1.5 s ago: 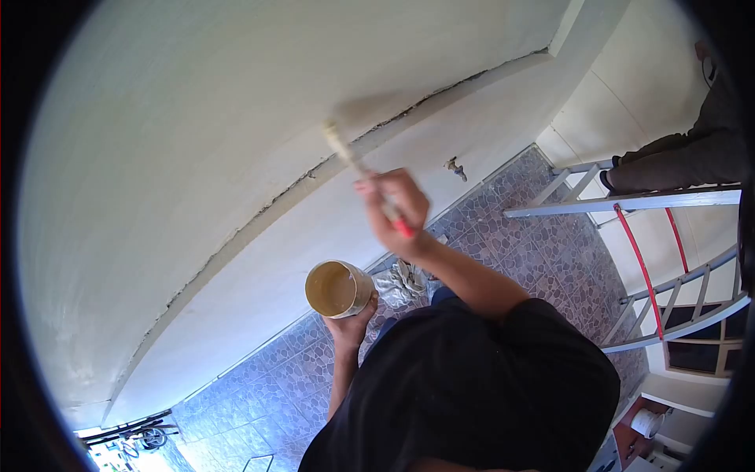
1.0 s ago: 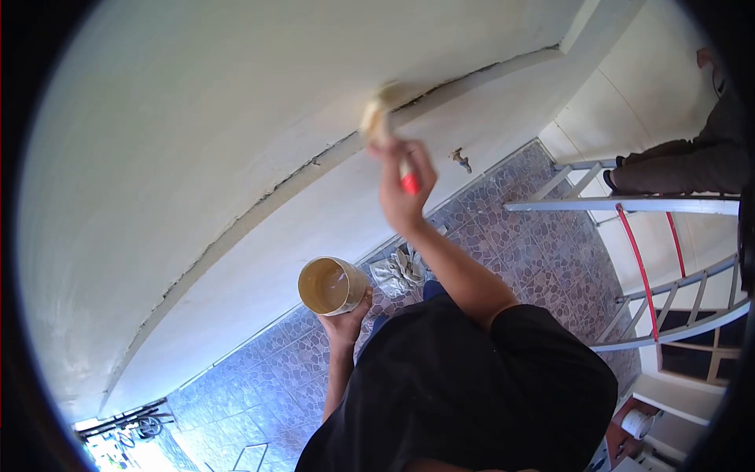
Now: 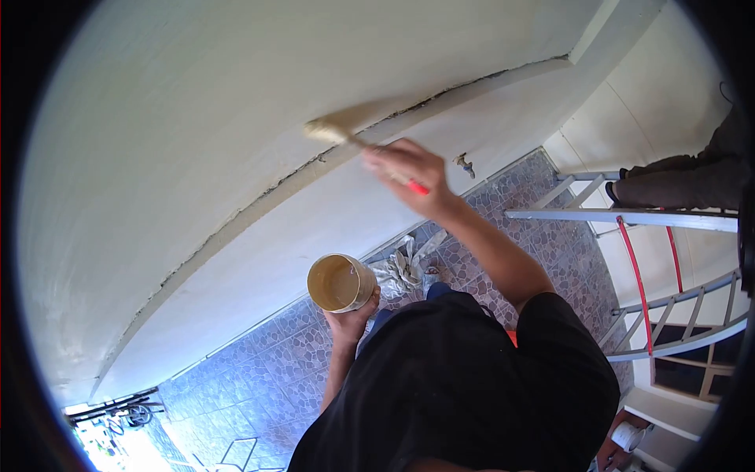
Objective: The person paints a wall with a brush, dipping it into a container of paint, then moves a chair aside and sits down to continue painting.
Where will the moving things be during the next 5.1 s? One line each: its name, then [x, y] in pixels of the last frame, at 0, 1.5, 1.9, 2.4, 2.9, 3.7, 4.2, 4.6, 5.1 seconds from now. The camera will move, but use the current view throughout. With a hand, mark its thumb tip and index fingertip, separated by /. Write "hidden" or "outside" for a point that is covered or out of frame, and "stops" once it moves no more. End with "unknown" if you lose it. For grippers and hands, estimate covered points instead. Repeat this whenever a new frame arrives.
paintbrush with red-tipped handle: [357, 145] [464, 96] [314, 154] [409, 121] [277, 216] [314, 179] [433, 112] [357, 151] [403, 130]
round paint container: hidden [305, 317] [304, 322] [309, 318] [318, 317] [323, 312] [320, 310] [313, 317] [310, 313]
right hand: [373, 171]/[367, 152] [470, 107]/[469, 93] [313, 180]/[302, 158] [416, 129]/[410, 115] [288, 237]/[272, 221] [314, 207]/[307, 186] [438, 124]/[439, 109] [352, 167]/[355, 148] [411, 145]/[410, 128]

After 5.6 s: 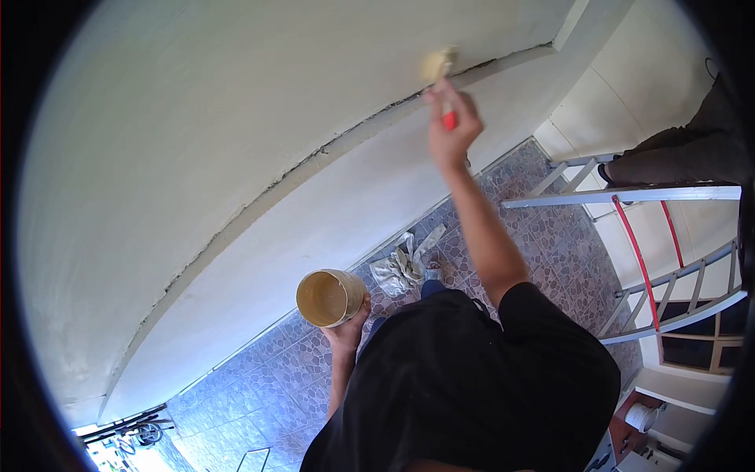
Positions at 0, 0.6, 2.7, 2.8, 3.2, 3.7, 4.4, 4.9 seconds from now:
paintbrush with red-tipped handle: [444, 83] [539, 105] hidden hidden [575, 145] [521, 146] [579, 86] [549, 92]
round paint container: [329, 299] [352, 279] [378, 341] [379, 336] [395, 313] [426, 289] [478, 208] [461, 209]
left hand: [366, 299]/[342, 284] [393, 279]/[368, 264] [416, 339]/[397, 329] [415, 334]/[397, 325] [431, 317]/[412, 303] [456, 302]/[433, 284] [509, 211]/[488, 197] [491, 220]/[472, 202]
right hand: [434, 94]/[441, 79] [517, 70]/[517, 60] [492, 69]/[487, 63] [502, 79]/[498, 72] [545, 118]/[539, 110] [546, 151]/[535, 137] [586, 85]/[574, 76] [568, 97]/[560, 90]

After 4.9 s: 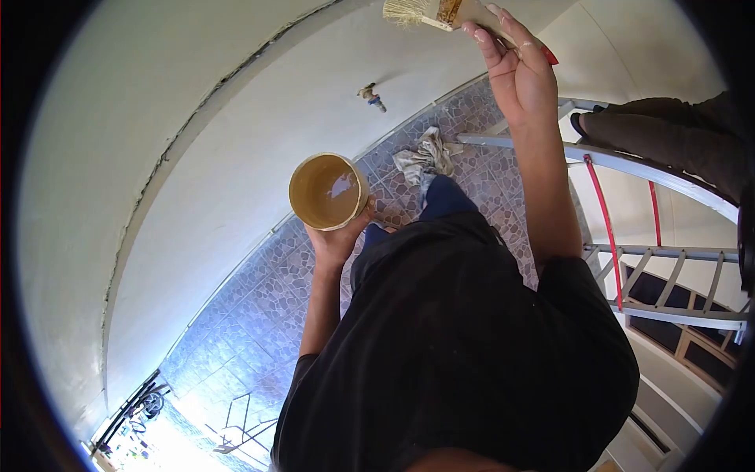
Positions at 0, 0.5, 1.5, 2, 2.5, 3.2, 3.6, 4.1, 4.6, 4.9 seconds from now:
paintbrush with red-tipped handle: [468, 15] [423, 24] outside [159, 108] [164, 21] [54, 270] [73, 201] [120, 218] [178, 144] [230, 94]
round paint container: [328, 192] [291, 215] [296, 175] [270, 214] [246, 253] [222, 303] [223, 299] [234, 304] [237, 303] [239, 294]
left hand: [372, 204]/[345, 181] [336, 220]/[313, 204] [337, 184]/[284, 165] [311, 199]/[278, 196] [278, 250]/[244, 244] [246, 300]/[215, 295] [251, 299]/[218, 290] [261, 302]/[229, 294] [263, 298]/[232, 292] [266, 291]/[235, 284]
right hand: [505, 25]/[492, 13] [467, 30]/[451, 17] outside [184, 140]/[154, 118] [188, 17]/[164, 7] [74, 287]/[54, 290] [81, 200]/[67, 199] [133, 230]/[113, 228] [197, 154]/[178, 150] [240, 107]/[220, 92]

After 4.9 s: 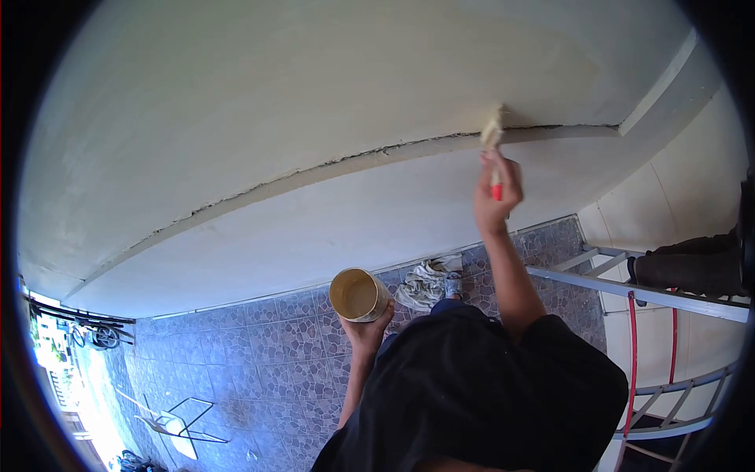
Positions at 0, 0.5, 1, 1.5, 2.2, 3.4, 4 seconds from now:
paintbrush with red-tipped handle: [493, 149] [406, 183] [366, 193] [415, 195] [432, 245] [393, 314] [419, 299]
round paint container: [359, 296] [359, 294] [352, 301] [355, 301] [385, 278] [373, 309] [399, 297]
left hand: [391, 305]/[358, 287] [390, 304]/[360, 285] [385, 308]/[353, 292] [385, 306]/[347, 290] [406, 292]/[368, 264] [392, 309]/[356, 295] [417, 306]/[381, 285]
right hand: [487, 160]/[496, 144] [409, 199]/[410, 185] [367, 215]/[362, 204] [427, 181]/[422, 185] [443, 227]/[438, 237] [390, 311]/[400, 313] [417, 289]/[428, 291]

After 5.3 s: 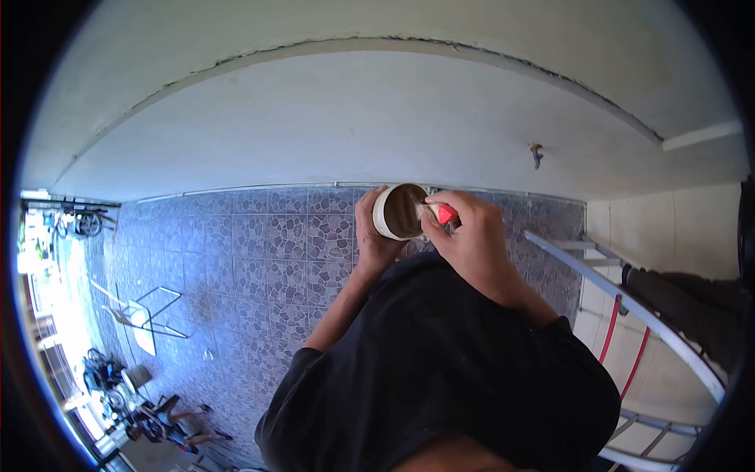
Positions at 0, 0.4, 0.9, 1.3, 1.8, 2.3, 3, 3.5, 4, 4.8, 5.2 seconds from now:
paintbrush with red-tipped handle: [425, 211] [415, 247] [374, 300] [290, 343] [224, 357] [255, 343] [360, 362] [299, 389] [231, 390] [138, 317] [117, 284]
round paint container: [400, 212] [386, 240] [358, 294] [301, 318] [243, 329] [268, 311] [339, 314] [295, 347] [247, 354] [172, 312] [148, 288]
left hand: [417, 224]/[381, 189] [410, 250]/[365, 225] [386, 296]/[334, 289] [324, 326]/[277, 308] [265, 343]/[228, 322] [295, 326]/[257, 297] [365, 337]/[339, 297] [323, 367]/[291, 333] [270, 368]/[239, 342] [184, 312]/[161, 311] [158, 288]/[140, 286]
right hand: [423, 211]/[434, 202] [409, 248]/[416, 232] [367, 299]/[368, 280] [285, 335]/[287, 320] [217, 356]/[223, 348] [246, 344]/[257, 335] [354, 359]/[366, 358] [291, 390]/[300, 383] [225, 388]/[231, 384] [133, 313]/[137, 308] [113, 278]/[116, 274]

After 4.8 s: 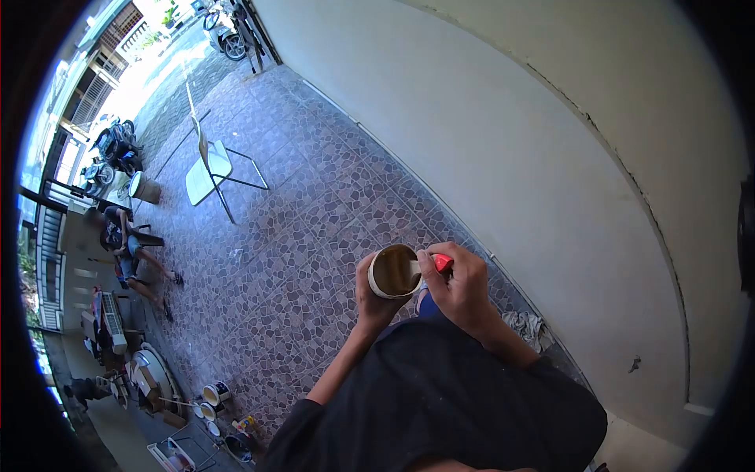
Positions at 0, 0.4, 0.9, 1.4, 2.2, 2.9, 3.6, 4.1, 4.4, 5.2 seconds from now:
paintbrush with red-tipped handle: [419, 267] [382, 176] [268, 129] [254, 107] [231, 68] [187, 78] [199, 66] [204, 69] [196, 71] [186, 81]
round paint container: [394, 271] [371, 208] [283, 155] [268, 131] [238, 87] [195, 88] [207, 81] [195, 70] [193, 76] [182, 85]
left hand: [414, 287]/[380, 255] [390, 226]/[359, 193] [292, 172]/[273, 144] [272, 146]/[260, 123] [244, 91]/[233, 83] [199, 91]/[190, 87] [211, 83]/[204, 79] [201, 77]/[199, 72] [194, 82]/[195, 78] [176, 100]/[185, 87]
right hand: [420, 257]/[427, 256] [385, 163]/[393, 165] [271, 115]/[279, 119] [257, 93]/[264, 100] [232, 59]/[233, 68] [188, 68]/[189, 76] [199, 61]/[199, 67] [184, 73]/[195, 62] [182, 87]/[194, 68] [174, 96]/[184, 85]

